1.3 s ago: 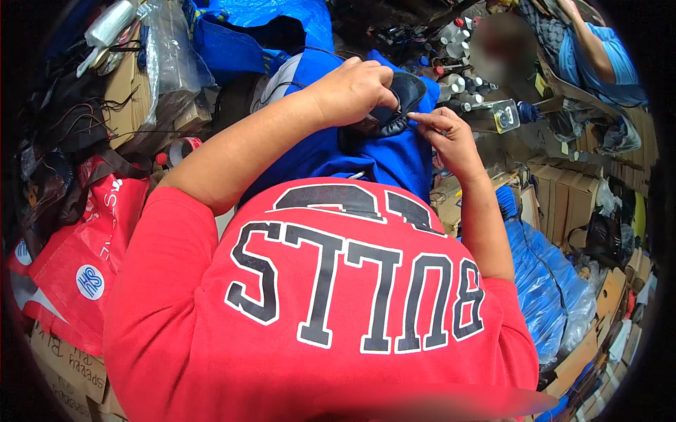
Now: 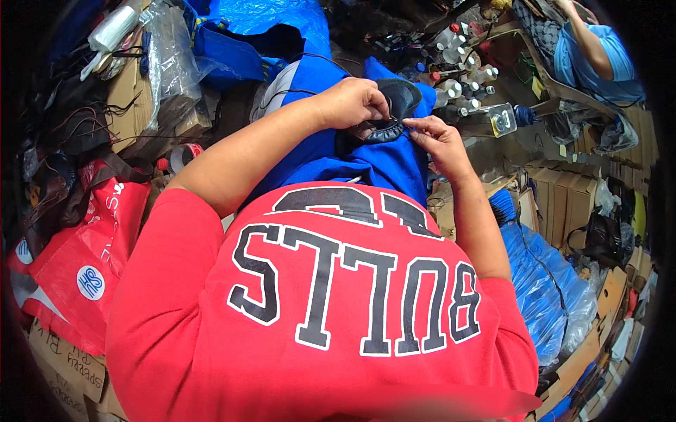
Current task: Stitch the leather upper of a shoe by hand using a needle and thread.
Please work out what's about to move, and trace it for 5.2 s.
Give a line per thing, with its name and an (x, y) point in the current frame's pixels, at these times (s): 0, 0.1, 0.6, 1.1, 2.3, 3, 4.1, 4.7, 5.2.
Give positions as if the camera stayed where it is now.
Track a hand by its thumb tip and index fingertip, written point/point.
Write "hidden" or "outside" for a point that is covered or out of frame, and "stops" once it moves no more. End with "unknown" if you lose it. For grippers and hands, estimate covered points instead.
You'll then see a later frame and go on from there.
metal sewing needle: (400, 121) (400, 122) (399, 120) (399, 120) (399, 120) (403, 120) (412, 123) (420, 124) (422, 127)
right hand: (411, 136)/(404, 123) (412, 137)/(405, 123) (419, 130)/(408, 122) (418, 130)/(408, 121) (418, 131)/(407, 122) (415, 137)/(409, 122) (423, 129)/(423, 127) (444, 131)/(440, 134) (442, 115)/(447, 112)

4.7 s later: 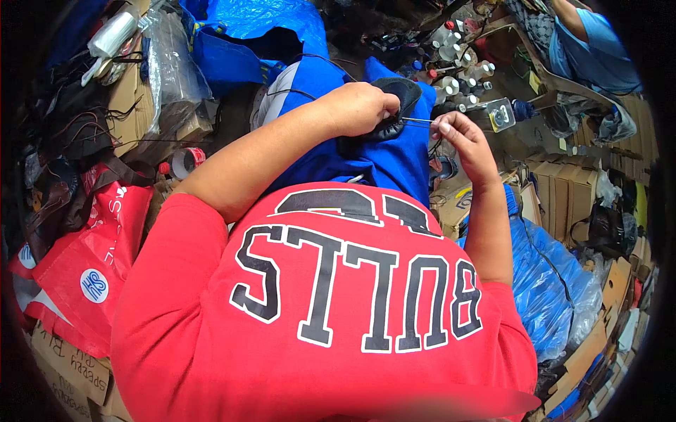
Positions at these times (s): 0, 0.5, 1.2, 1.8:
metal sewing needle: (419, 120) (422, 124) (406, 113) (430, 90)
black thread: (296, 92) (299, 92) (294, 90) (337, 97)
left hand: (386, 115)/(387, 112) (408, 133)/(390, 116) (370, 111)/(375, 109) (321, 24)/(346, 29)
right hand: (443, 126)/(439, 130) (440, 111)/(446, 108) (420, 124)/(418, 122) (457, 85)/(447, 78)

